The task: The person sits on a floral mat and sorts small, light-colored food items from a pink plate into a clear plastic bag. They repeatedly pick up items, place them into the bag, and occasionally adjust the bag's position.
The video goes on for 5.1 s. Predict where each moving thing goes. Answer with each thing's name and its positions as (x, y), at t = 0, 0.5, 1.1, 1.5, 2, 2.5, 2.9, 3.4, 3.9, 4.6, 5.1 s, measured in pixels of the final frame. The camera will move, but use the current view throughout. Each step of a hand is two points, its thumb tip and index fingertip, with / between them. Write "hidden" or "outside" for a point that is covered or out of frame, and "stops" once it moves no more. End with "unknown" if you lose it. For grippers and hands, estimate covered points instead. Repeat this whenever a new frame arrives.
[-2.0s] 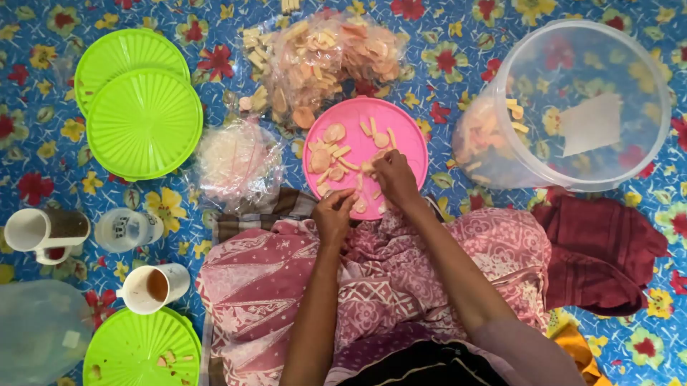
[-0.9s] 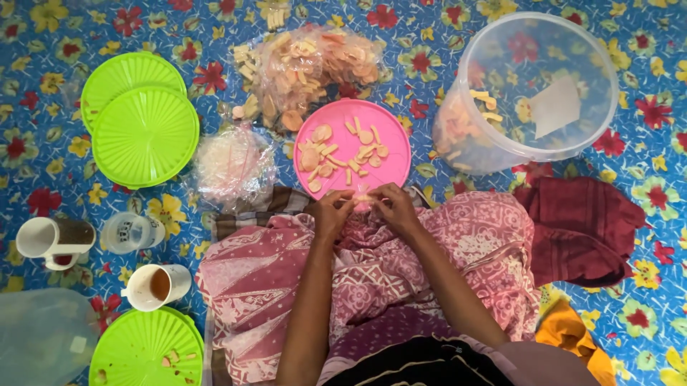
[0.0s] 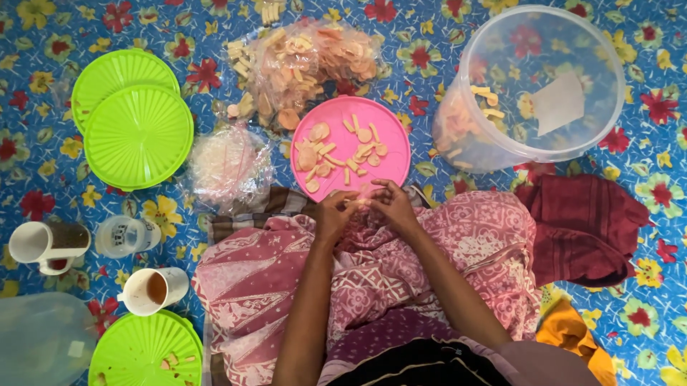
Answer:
small clear plastic bag: (359, 202) (355, 197) (339, 195) (344, 196) (352, 201) stops
pale yellow snack stick: (347, 176) (347, 176) (354, 180) (358, 183) (367, 194) (367, 197) (362, 197) hidden hidden hidden hidden
left hand: (363, 205)/(358, 191) (351, 194)/(350, 185) (331, 184)/(326, 175) (337, 188)/(333, 178) (349, 196)/(346, 185) (355, 203)/(348, 189) (362, 204)/(356, 187) (363, 202)/(356, 184) (360, 201)/(358, 181) (359, 199)/(357, 184) (345, 195)/(342, 183)
right hand: (366, 207)/(373, 182) (367, 191)/(371, 174) (349, 189)/(348, 175) (361, 192)/(359, 181) (372, 194)/(368, 188) (372, 198)/(367, 193) (368, 201)/(370, 193) (364, 199)/(368, 192) (367, 190)/(370, 186) (364, 197)/(370, 185) (367, 201)/(367, 187)

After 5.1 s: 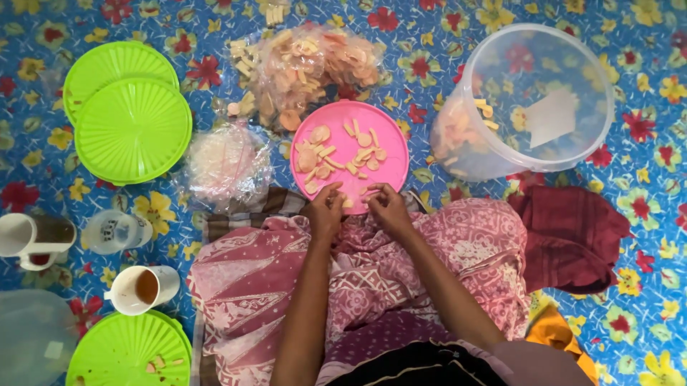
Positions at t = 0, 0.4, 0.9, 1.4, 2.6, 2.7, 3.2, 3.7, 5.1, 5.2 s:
pale yellow snack stick: (352, 168) (351, 169) (351, 170) (362, 186) (361, 196) (361, 195) hidden hidden hidden hidden
left hand: (344, 196)/(341, 183) (337, 190)/(332, 178) (335, 183)/(328, 172) (343, 189)/(340, 177) (362, 203)/(355, 186) (361, 202)/(355, 183) (360, 199)/(353, 177) (363, 201)/(355, 179) (354, 197)/(353, 194) (352, 195)/(351, 192)
right hand: (366, 202)/(366, 189) (360, 178)/(357, 168) (355, 177)/(353, 167) (368, 188)/(365, 180) (368, 198)/(366, 192) (369, 195)/(366, 191) (365, 191)/(367, 186) (369, 187)/(371, 183) (365, 207)/(365, 188) (365, 208)/(364, 189)

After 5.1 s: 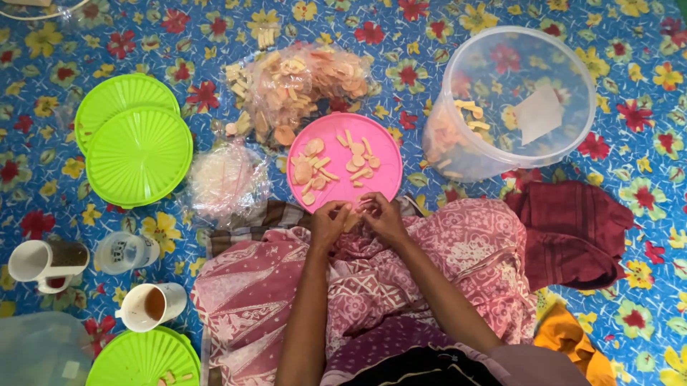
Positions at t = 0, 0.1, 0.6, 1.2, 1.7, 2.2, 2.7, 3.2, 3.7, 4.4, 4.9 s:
small clear plastic bag: (352, 218) (352, 218) (351, 216) (348, 212) (345, 212) (345, 213) (346, 216) (324, 178) (323, 53) (293, 68) hidden
left hand: (350, 206)/(349, 203) (348, 204)/(347, 201) (353, 204)/(351, 199) (347, 197)/(345, 193) (339, 197)/(339, 196) (340, 200)/(340, 195) (344, 211)/(341, 208) (317, 187)/(315, 182) (316, 49)/(308, 45) (302, 165)/(300, 159) (219, 201)/(215, 197)
right hand: (360, 214)/(359, 196) (361, 216)/(358, 197) (354, 211)/(356, 196) (354, 201)/(355, 200) (353, 203)/(358, 206) (362, 206)/(364, 206) (365, 203)/(366, 196) (370, 200)/(369, 193) (365, 200)/(364, 194) stops

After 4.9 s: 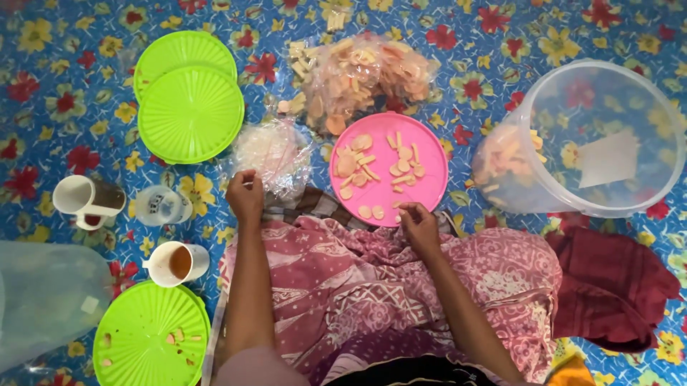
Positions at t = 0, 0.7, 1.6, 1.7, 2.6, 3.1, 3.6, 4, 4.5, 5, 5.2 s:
small clear plastic bag: hidden hidden hidden hidden (376, 208) (386, 215) (382, 210) (386, 209) (390, 211) stops
left hand: (256, 177)/(253, 172) (266, 168)/(249, 155) (259, 165)/(253, 163) (258, 165)/(253, 164) (376, 222)/(370, 221) (376, 211)/(365, 194) (368, 205)/(358, 188) (376, 204)/(376, 195) (391, 210)/(392, 205) (387, 212)/(385, 208) (386, 210)/(383, 208)
right hand: (400, 211)/(401, 205) (398, 210)/(398, 203) (396, 208)/(395, 202) (396, 208)/(394, 202) (391, 220)/(392, 206) (407, 216)/(411, 222) (404, 214)/(402, 212) (400, 211)/(401, 206) (391, 210)/(392, 205) (386, 214)/(390, 212) (395, 211)/(399, 207)

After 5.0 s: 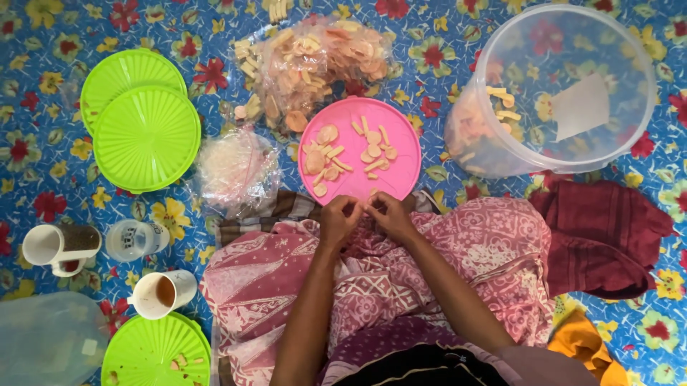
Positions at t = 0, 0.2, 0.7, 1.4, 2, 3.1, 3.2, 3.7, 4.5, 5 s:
small clear plastic bag: (364, 206) (364, 207) (362, 205) (359, 206) (365, 201) (316, 189) (315, 187) (319, 185) (359, 206) (365, 207)
round pale orange crackers: (313, 161) (313, 161) (313, 161) (313, 161) (313, 161) (316, 161) (316, 162) (335, 163) (380, 194) (377, 197)
left hand: (362, 204)/(359, 201) (359, 203)/(356, 201) (362, 204)/(359, 201) (348, 202)/(338, 182) (368, 210)/(361, 192) (306, 186)/(298, 183) (306, 186)/(298, 183) (318, 184)/(307, 178) (360, 201)/(356, 190) (365, 209)/(362, 196)
right hand: (363, 205)/(367, 202) (370, 201)/(374, 196) (373, 207)/(368, 200) (376, 210)/(371, 204) (377, 215)/(369, 207) (329, 163)/(326, 149) (323, 164)/(321, 147) (342, 165)/(343, 152) (387, 194)/(391, 185) (384, 197)/(389, 189)

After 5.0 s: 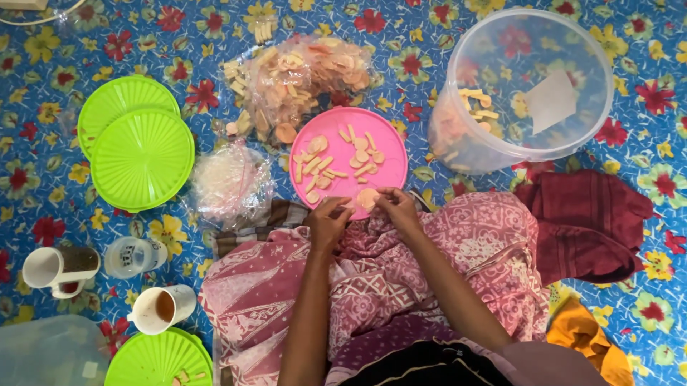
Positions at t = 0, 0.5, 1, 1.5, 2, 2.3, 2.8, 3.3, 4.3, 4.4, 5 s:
small clear plastic bag: (355, 209) (356, 210) (354, 203) (354, 216) (350, 219) (356, 220) (355, 220) (352, 215) (360, 215) (356, 216) (236, 156)
round pale orange crackers: (367, 198) (356, 200) (354, 197) (354, 214) (349, 218) (356, 219) (355, 217) (352, 210) (359, 212) (356, 214) (233, 149)
left hand: (356, 210)/(351, 198) (357, 212)/(349, 192) (348, 201)/(340, 183) (348, 203)/(343, 195) (346, 201)/(344, 197) (351, 204)/(347, 198) (348, 202)/(346, 201) (342, 195)/(342, 199) (347, 206)/(346, 201) (346, 206)/(343, 202) (223, 153)/(220, 153)
right hand: (374, 199)/(378, 190) (366, 206)/(366, 197) (363, 205)/(366, 189) (361, 215)/(359, 206) (357, 220)/(356, 208) (361, 208)/(362, 201) (359, 207)/(362, 200) (358, 199)/(360, 197) (367, 195)/(365, 191) stops

